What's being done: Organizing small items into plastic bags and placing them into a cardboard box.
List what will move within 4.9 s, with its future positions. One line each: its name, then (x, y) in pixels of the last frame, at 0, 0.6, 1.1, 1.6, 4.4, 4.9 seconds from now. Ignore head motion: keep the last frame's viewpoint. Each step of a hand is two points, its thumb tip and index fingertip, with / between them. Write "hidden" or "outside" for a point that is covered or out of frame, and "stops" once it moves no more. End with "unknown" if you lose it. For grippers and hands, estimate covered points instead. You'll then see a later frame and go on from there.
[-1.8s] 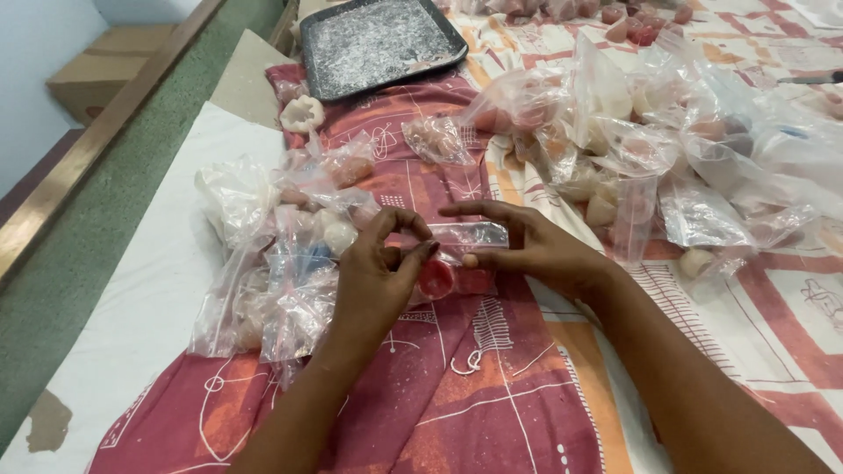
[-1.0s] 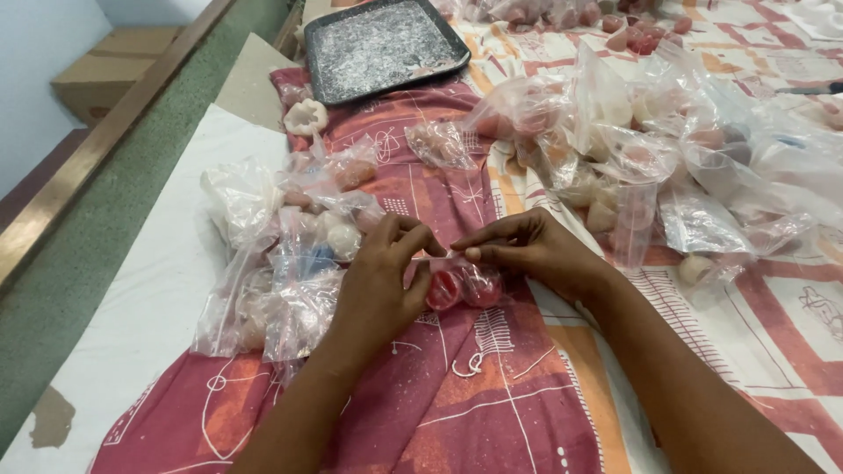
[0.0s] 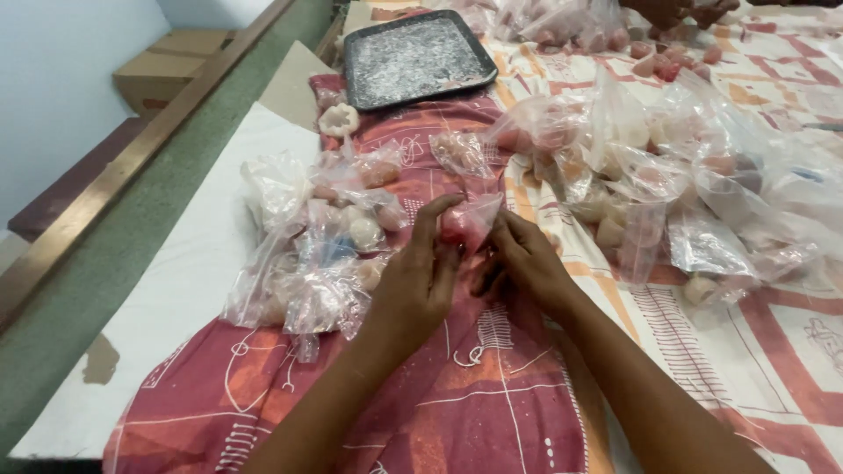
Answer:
zip bag with red pieces: (469, 222) (356, 307) outside outside hidden hidden
left hand: (455, 255)/(454, 201) (345, 323)/(333, 250) outside outside (375, 273)/(376, 235) (395, 216)/(385, 188)
right hand: (495, 222)/(479, 237) (449, 217)/(394, 247) outside outside outside unknown

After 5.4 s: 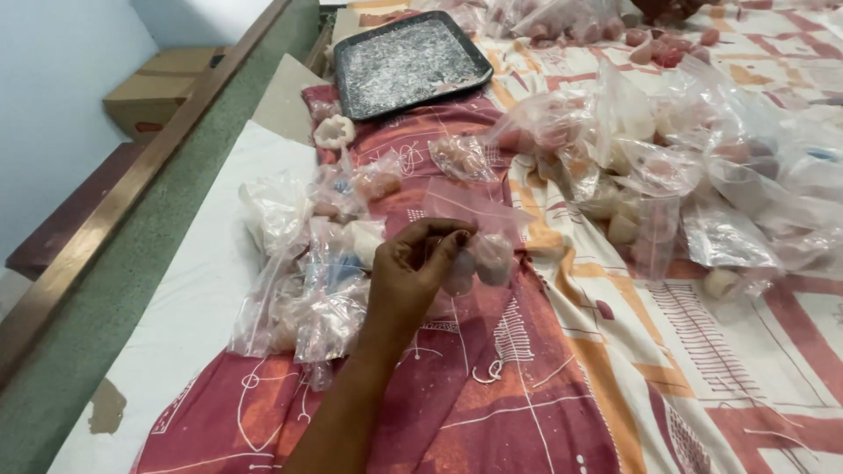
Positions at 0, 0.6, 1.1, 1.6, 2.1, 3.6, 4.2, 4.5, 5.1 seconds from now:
zip bag with grey and pale pink pieces: (474, 244) (497, 294) (498, 296) (498, 295) (497, 296) (501, 299) (505, 293) stops
left hand: (454, 240)/(464, 229) (490, 257)/(471, 231) (494, 270)/(492, 260) (488, 264)/(484, 254) (477, 269)/(464, 260) (496, 276)/(484, 264) (488, 264)/(485, 262) (477, 260)/(471, 258) (471, 263)/(475, 247)

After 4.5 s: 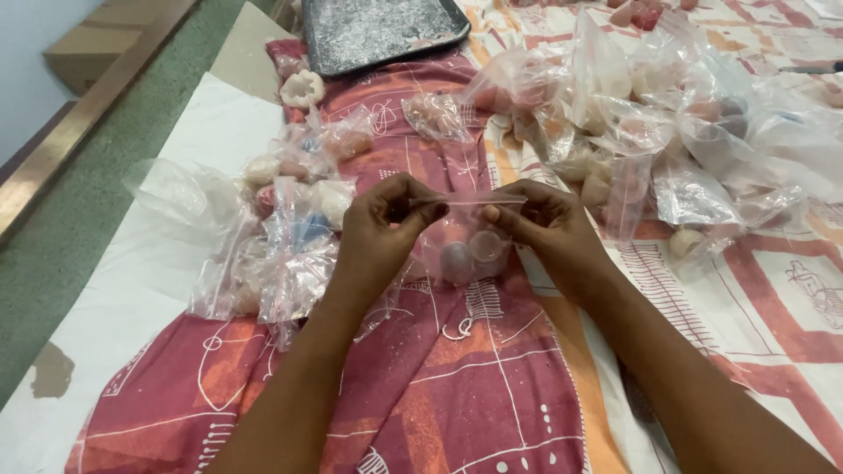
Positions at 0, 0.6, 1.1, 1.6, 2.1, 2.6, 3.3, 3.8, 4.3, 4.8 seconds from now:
left hand: (443, 211)/(437, 209) (437, 216)/(441, 199) (428, 206)/(440, 221) (446, 230)/(444, 218) (433, 219)/(442, 212) (440, 221)/(455, 205) (444, 216)/(453, 206) (449, 216)/(461, 197) (456, 218)/(471, 185) (441, 209)/(453, 200)
right hand: (494, 214)/(489, 210) (512, 205)/(498, 193) (504, 222)/(484, 213) (490, 229)/(471, 216) (486, 229)/(470, 208) (502, 218)/(490, 208) (514, 204)/(485, 203) (496, 214)/(483, 200) (504, 214)/(488, 198) (507, 210)/(487, 194)

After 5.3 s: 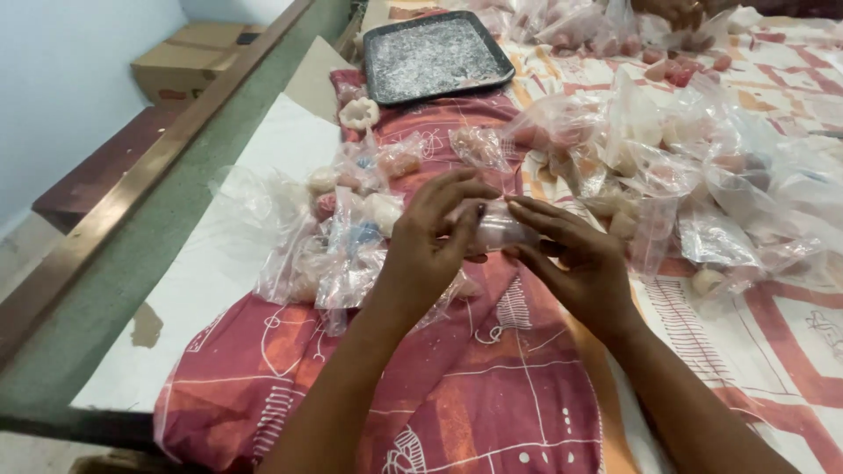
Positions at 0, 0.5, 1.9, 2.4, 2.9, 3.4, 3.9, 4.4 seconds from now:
zip bag with grey and pale pink pieces: (495, 229) (290, 416) hidden hidden hidden hidden hidden hidden
zip bag with peach-pink pieces: (349, 276) (349, 276) (349, 276) (322, 250) (441, 258) (470, 248) (474, 253) (480, 256)
left hand: (472, 207)/(486, 187) (291, 456)/(244, 390) outside outside (373, 259)/(365, 214) (447, 207)/(453, 204) (452, 212)/(451, 201) (466, 222)/(456, 203)
right hand: (517, 254)/(513, 207) (346, 414)/(310, 376) outside (272, 331)/(247, 301) (459, 243)/(455, 231) (498, 208)/(488, 192) (487, 215)/(487, 209) (496, 224)/(501, 217)

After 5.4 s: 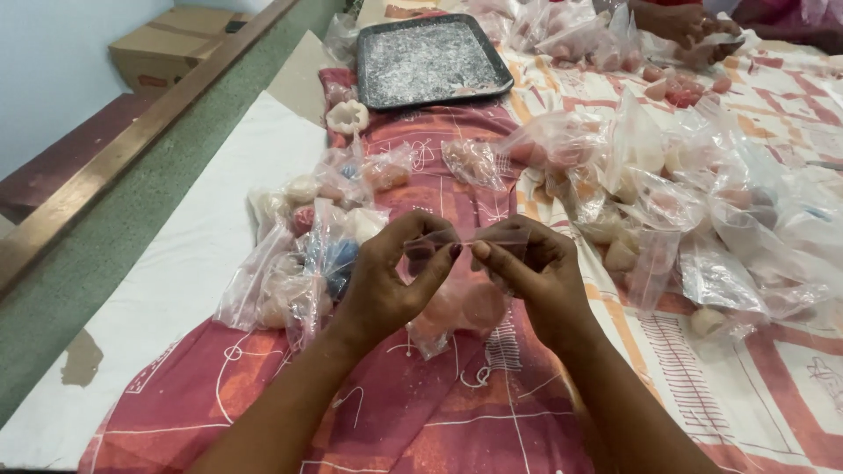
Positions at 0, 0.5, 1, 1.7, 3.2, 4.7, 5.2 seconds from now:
zip bag with peach-pink pieces: (465, 287) (466, 290) (465, 286) (464, 281) (473, 303) (492, 285) (491, 286)
left hand: (452, 252)/(449, 238) (456, 256)/(451, 239) (450, 252)/(451, 235) (447, 245)/(442, 230) (457, 277)/(471, 265) (461, 268)/(478, 246) (450, 268)/(480, 273)
right hand: (481, 249)/(478, 245) (478, 259)/(480, 254) (485, 257)/(486, 252) (489, 255)/(485, 248) (531, 292)/(517, 281) (532, 282)/(509, 237) (532, 289)/(515, 273)

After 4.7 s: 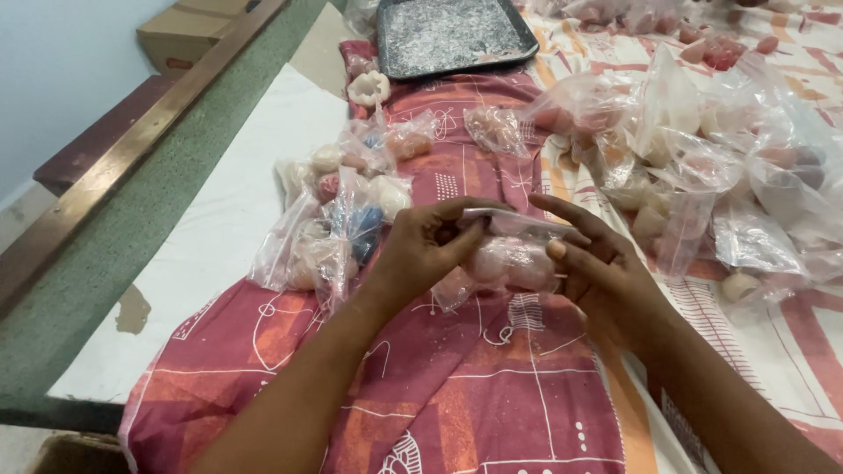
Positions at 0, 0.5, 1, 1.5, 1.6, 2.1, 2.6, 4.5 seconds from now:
zip bag with peach-pink pieces: (514, 253) (513, 253) (516, 251) (514, 258) (517, 257) (542, 242) (525, 233) outside
left hand: (483, 233)/(500, 210) (472, 233)/(502, 237) (495, 237)/(487, 221) (511, 252)/(506, 227) (520, 268)/(512, 227) (530, 266)/(517, 220) (516, 238)/(500, 183) outside
right hand: (554, 244)/(532, 202) (555, 254)/(538, 239) (552, 248)/(533, 205) (556, 245)/(532, 239) (562, 238)/(537, 237) (578, 224)/(550, 205) (545, 257)/(548, 212) outside

